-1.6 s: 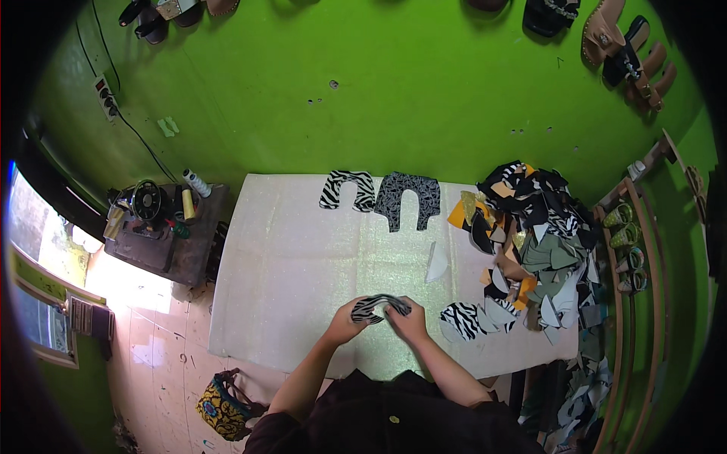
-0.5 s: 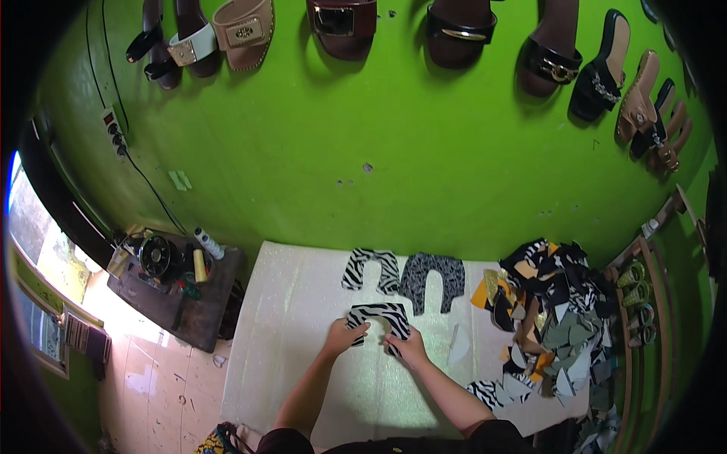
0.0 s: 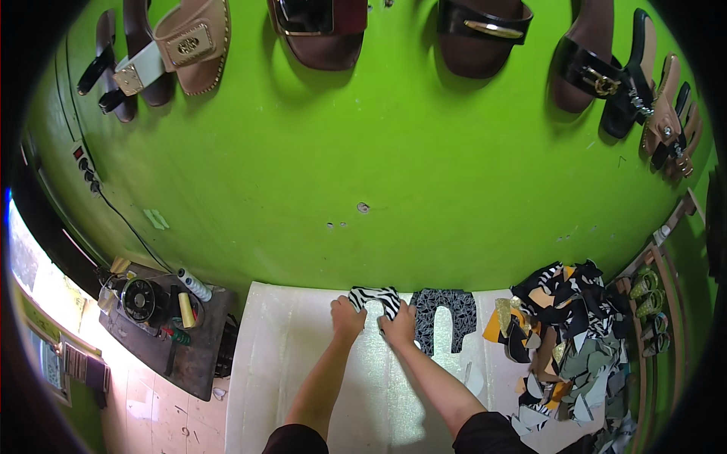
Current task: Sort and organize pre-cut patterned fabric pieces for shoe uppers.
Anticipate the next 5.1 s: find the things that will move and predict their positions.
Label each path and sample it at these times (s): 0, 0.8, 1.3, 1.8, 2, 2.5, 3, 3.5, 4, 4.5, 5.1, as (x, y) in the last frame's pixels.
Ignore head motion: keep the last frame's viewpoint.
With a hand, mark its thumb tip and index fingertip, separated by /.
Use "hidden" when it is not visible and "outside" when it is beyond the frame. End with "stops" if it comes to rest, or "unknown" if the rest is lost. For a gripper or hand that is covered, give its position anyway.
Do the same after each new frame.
zebra-print fabric pieces with green edge: hidden hidden hidden hidden hidden hidden hidden (589, 316) (593, 319) (595, 338) (594, 337)
left hand: (366, 314)/(348, 303) (371, 320)/(346, 298) (370, 323)/(343, 302) (368, 311)/(353, 303) (368, 311)/(352, 301) (366, 324)/(357, 306) (360, 371)/(356, 362) (492, 390)/(490, 381) (578, 364)/(585, 349) (564, 382)/(585, 366) (563, 391)/(572, 370)
right hand: (382, 319)/(396, 305) (383, 319)/(399, 298) (379, 322)/(402, 293) (383, 313)/(401, 302) (385, 311)/(403, 299) (384, 328)/(392, 311) (473, 378)/(476, 370) (575, 338)/(591, 317) (596, 345)/(599, 335) (596, 373)/(600, 357) (606, 357)/(603, 350)

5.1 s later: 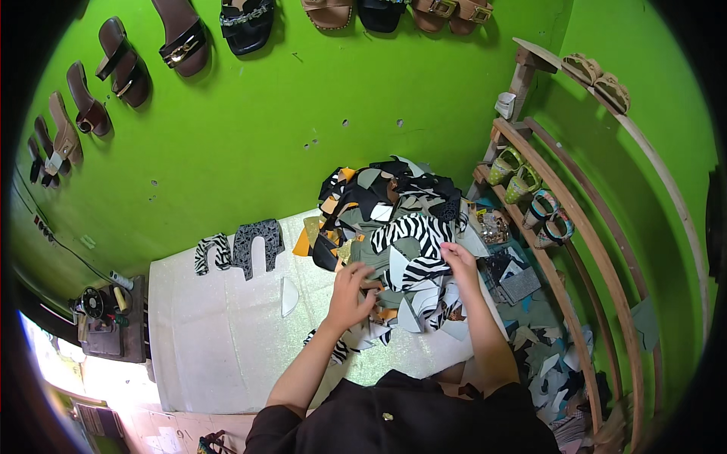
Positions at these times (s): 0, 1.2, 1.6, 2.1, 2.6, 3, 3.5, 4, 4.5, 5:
zebra-print fabric pieces with green edge: (413, 232) (379, 251) (363, 275) (293, 332) (262, 346) (266, 341) (265, 332) (223, 286) (220, 245) (226, 244)
left hand: (372, 294)/(370, 268) (370, 263)/(360, 244) (352, 294)/(335, 253) (283, 359)/(291, 343) (257, 352)/(256, 349) (259, 348)/(260, 345) (254, 342)/(255, 339) (215, 302)/(215, 300) (217, 265)/(202, 253) (221, 260)/(210, 248)
right hand: (444, 252)/(440, 244) (412, 251)/(425, 221) (379, 290)/(376, 271) (309, 341)/(300, 331) (266, 346)/(268, 341) (270, 344)/(274, 343) (270, 340)/(274, 337) (242, 298)/(243, 293) (236, 258)/(240, 244) (234, 258)/(241, 242)

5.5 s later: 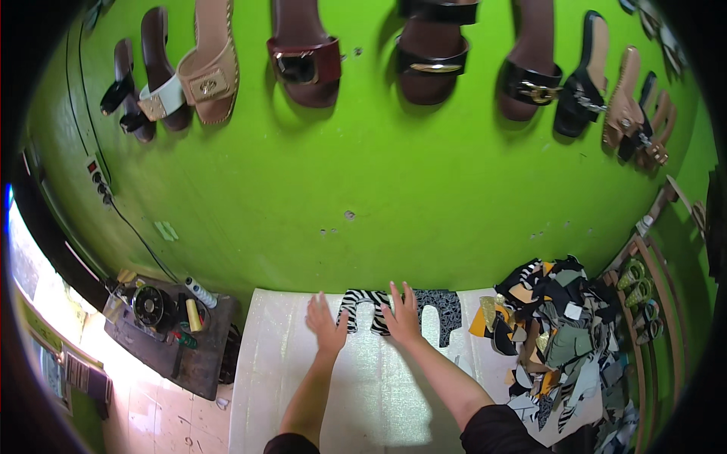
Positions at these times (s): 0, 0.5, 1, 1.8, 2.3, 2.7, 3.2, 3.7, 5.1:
stack of olive green fabric pieces: (570, 343) (570, 343) (570, 343) (572, 307) (568, 310) (573, 320) (571, 319) (581, 308) (570, 334)
black web-patterned fabric pieces: hidden hidden hidden hidden hidden hidden (562, 350) (597, 336) (557, 395)
left hand: (349, 310)/(325, 293) (408, 382)/(399, 366) (464, 393)/(458, 380) (544, 365)/(548, 353) (539, 357)/(542, 347) (553, 351)/(551, 348) (560, 344)/(556, 343) (573, 328)/(575, 304) (548, 405)/(543, 396)
right hand: (383, 306)/(392, 285) (456, 396)/(461, 385) (572, 360)/(588, 338) (586, 311)/(584, 308) (581, 317)/(582, 309) (584, 325)/(596, 309) (562, 353)/(571, 340) (601, 324)/(606, 319) (575, 402)/(587, 352)

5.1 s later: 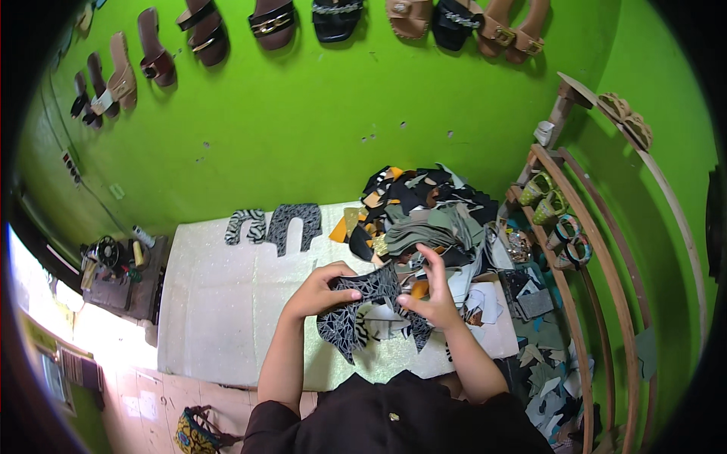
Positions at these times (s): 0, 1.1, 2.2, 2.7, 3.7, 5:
black web-patterned fabric pieces: (373, 287) (281, 266) (303, 215) (301, 216) (304, 214) (294, 211)
left hand: (360, 297)/(357, 286) (274, 282)/(249, 257) (301, 233)/(279, 209) (298, 234)/(277, 215) (298, 224)/(301, 219) (430, 273)/(411, 272)
right hand: (400, 301)/(420, 246) (306, 278)/(317, 262) (314, 235)/(336, 215) (307, 232)/(331, 216) (306, 256)/(310, 241) (451, 298)/(451, 293)

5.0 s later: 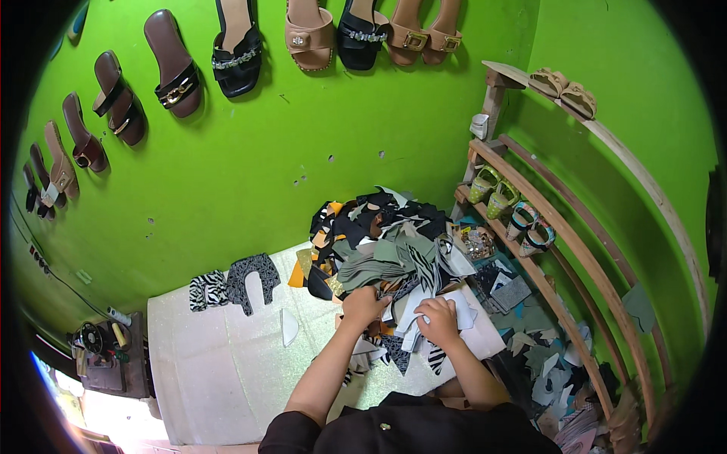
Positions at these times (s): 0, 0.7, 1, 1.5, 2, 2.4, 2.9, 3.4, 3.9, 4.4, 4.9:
black web-patterned fabric pieces: hidden (383, 290) (383, 253) (382, 237) (321, 318) (306, 376) (292, 386) (271, 373) (256, 374) (235, 381) (239, 377)
left hand: (392, 299)/(374, 302) (372, 291)/(356, 298) (355, 267)/(360, 256) (383, 294)/(369, 267) (311, 334)/(306, 322) (286, 369)/(275, 349) (295, 397)/(285, 393) (258, 388)/(250, 380) (250, 384)/(244, 360) (228, 383)/(216, 355) (229, 373)/(241, 382)
right hand: (420, 317)/(418, 313) (399, 292)/(402, 288) (405, 270)/(410, 265) (387, 263)/(392, 265) (338, 362)/(339, 343) (326, 367)/(318, 343) (303, 382)/(287, 374) (287, 364)/(288, 356) (267, 373)/(261, 366) (246, 374)/(243, 369) (244, 371)/(247, 371)

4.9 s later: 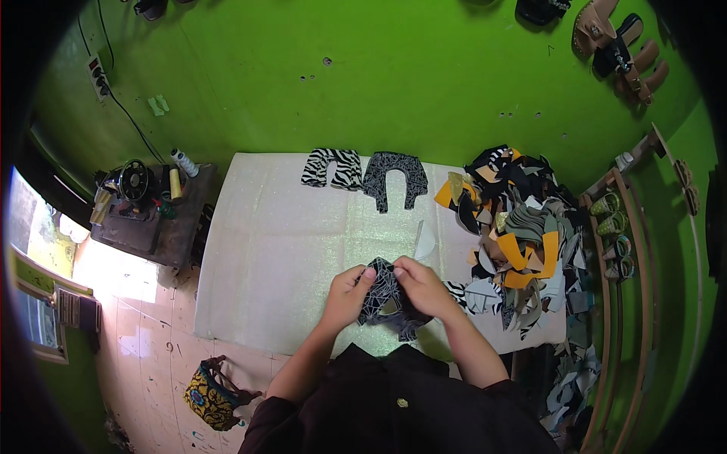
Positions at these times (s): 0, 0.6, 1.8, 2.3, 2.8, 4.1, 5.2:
black web-patterned fabric pieces: (383, 279) (373, 265) (393, 170) (395, 161) (395, 161) (395, 161) hidden
black web-patterned fabric pieces: hidden (390, 311) (390, 311) (385, 299) (381, 295) (400, 200) (398, 174)
left hand: (379, 272)/(382, 286) (339, 254)/(341, 262) (373, 179)/(373, 166) (379, 296)/(371, 269) (361, 299)/(352, 285) (375, 174)/(388, 183) (389, 173)/(392, 157)
right hand: (395, 274)/(392, 274) (399, 280)/(398, 266) (402, 184)/(414, 173) (390, 282)/(387, 259) (396, 298)/(403, 282) (418, 204)/(416, 193) (403, 175)/(409, 168)

